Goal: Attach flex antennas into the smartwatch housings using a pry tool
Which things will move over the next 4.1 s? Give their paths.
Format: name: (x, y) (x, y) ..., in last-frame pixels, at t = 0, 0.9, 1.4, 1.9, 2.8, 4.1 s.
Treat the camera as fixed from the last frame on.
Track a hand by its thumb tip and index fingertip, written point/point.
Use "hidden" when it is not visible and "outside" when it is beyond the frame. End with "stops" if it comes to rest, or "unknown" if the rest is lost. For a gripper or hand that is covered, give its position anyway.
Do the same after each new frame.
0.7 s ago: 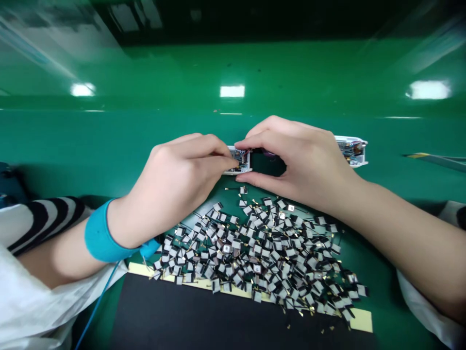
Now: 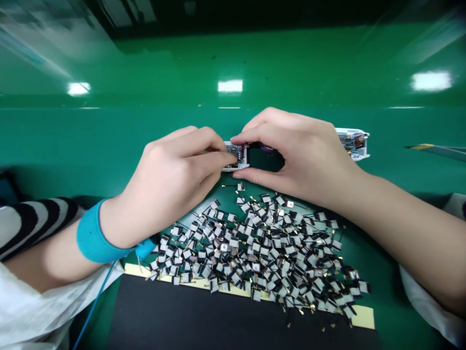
white smartwatch housing: (234, 157) (235, 156) (234, 155) (230, 157) (230, 157) (206, 148)
black pry tool: hidden hidden (301, 151) (287, 174) (256, 148) (305, 105)
left hand: (229, 166)/(236, 166) (230, 167)/(237, 166) (227, 166)/(236, 164) (222, 162)/(232, 165) (219, 162)/(221, 173) (217, 167)/(216, 138)
right hand: (235, 173)/(233, 145) (235, 173)/(233, 146) (277, 155)/(248, 136) (281, 178)/(266, 167) (242, 157)/(261, 164) (274, 123)/(288, 134)

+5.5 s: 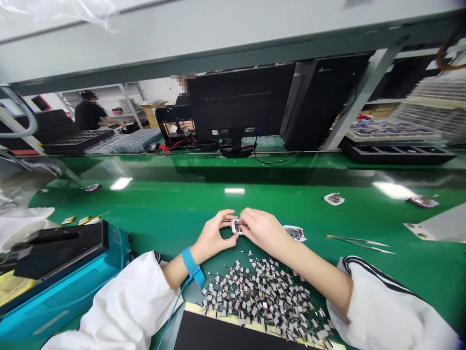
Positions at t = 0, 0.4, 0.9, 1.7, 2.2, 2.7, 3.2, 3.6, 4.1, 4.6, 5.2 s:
white smartwatch housing: (237, 226) (238, 228) (234, 224) (236, 229) (239, 229) (239, 231) (218, 202) (202, 201) stops
purple smartwatch housing: (264, 227) (264, 227) (264, 227) (264, 227) (264, 227) (264, 227) (264, 227) (257, 231) (255, 237) (257, 238) (252, 239)
left hand: (237, 238)/(234, 214) (236, 239)/(234, 213) (236, 237)/(231, 214) (238, 240)/(232, 220) (238, 240)/(234, 217) (238, 240)/(235, 219) (220, 209)/(216, 194) (242, 251)/(259, 267) (242, 245)/(255, 247) (240, 248)/(246, 238) (239, 256)/(249, 255)
right hand: (241, 224)/(242, 225) (237, 222)/(241, 225) (239, 221)/(236, 220) (240, 227)/(241, 228) (240, 224)/(241, 226) (237, 226)/(240, 226) (265, 219)/(264, 209) (258, 240)/(253, 225) (256, 232)/(254, 229) (262, 250)/(258, 232) (256, 249)/(252, 232)

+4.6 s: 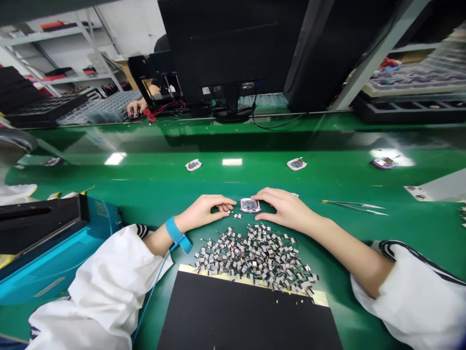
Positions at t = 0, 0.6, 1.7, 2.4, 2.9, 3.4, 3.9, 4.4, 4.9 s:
purple smartwatch housing: (250, 205) (244, 206) (237, 204) stops
black pry tool: hidden hidden hidden hidden hidden hidden (247, 195) (258, 202) (245, 199)
left hand: (231, 215)/(238, 206) (231, 222)/(241, 221) (235, 207)/(238, 206) (238, 208)/(237, 207) (236, 208)/(237, 207) (236, 208)/(238, 208) (236, 208)/(238, 207) (235, 208)/(238, 208) (234, 207)/(235, 212)
right hand: (254, 216)/(251, 199) (248, 215)/(245, 199) (238, 214)/(235, 198) (239, 214)/(237, 199) (239, 214)/(237, 199) (239, 214)/(238, 199) (247, 200)/(240, 194) (256, 204)/(250, 201) (241, 201)/(245, 204)

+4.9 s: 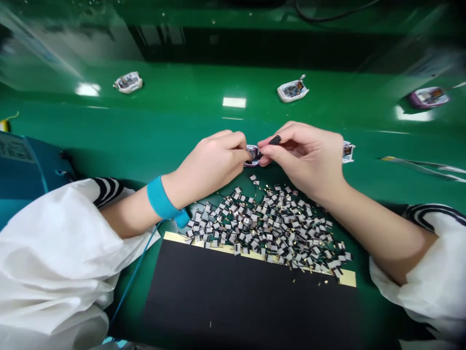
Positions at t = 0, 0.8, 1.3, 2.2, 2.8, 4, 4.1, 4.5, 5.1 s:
purple smartwatch housing: (250, 156) (250, 154) (250, 156) (239, 148) (255, 158) (244, 146) (246, 147) (237, 144) (238, 142)
black pry tool: (271, 144) (270, 151) (269, 148) (303, 121) hidden hidden hidden hidden hidden
left hand: (245, 158)/(244, 165) (250, 155)/(235, 170) (250, 155)/(237, 168) (248, 161)/(249, 147) (255, 172)/(270, 119) (252, 149)/(255, 129) (250, 146)/(253, 125) (244, 144)/(244, 114) (243, 150)/(238, 112)
right hand: (262, 149)/(267, 154) (258, 155)/(269, 164) (255, 153)/(276, 163) (291, 124)/(293, 138) (263, 152)/(252, 151) (242, 150)/(242, 136) unknown

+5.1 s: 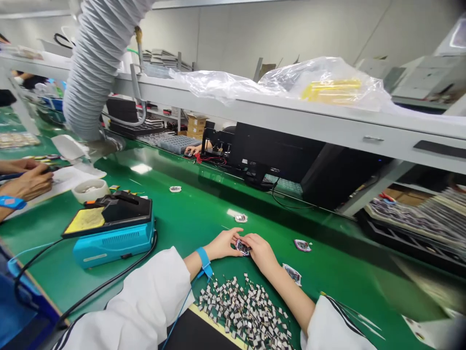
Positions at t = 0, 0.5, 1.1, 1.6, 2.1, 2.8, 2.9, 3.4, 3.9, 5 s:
purple smartwatch housing: (242, 247) (241, 244) (241, 244) (243, 242) (271, 227) (380, 209) (405, 207) hidden hidden (376, 237)
black pry tool: hidden (252, 243) hidden hidden hidden outside outside hidden hidden outside
left hand: (244, 252)/(245, 232) (244, 254)/(244, 230) (245, 252)/(244, 233) (245, 250)/(245, 231) (274, 243)/(276, 204) (411, 199)/(369, 199) (443, 185)/(394, 211) unknown
right hand: (241, 243)/(241, 241) (242, 238)/(242, 241) (241, 240)/(243, 240) (243, 236)/(244, 237) (275, 222)/(271, 222) (403, 239)/(389, 211) (424, 230)/(420, 217) unknown

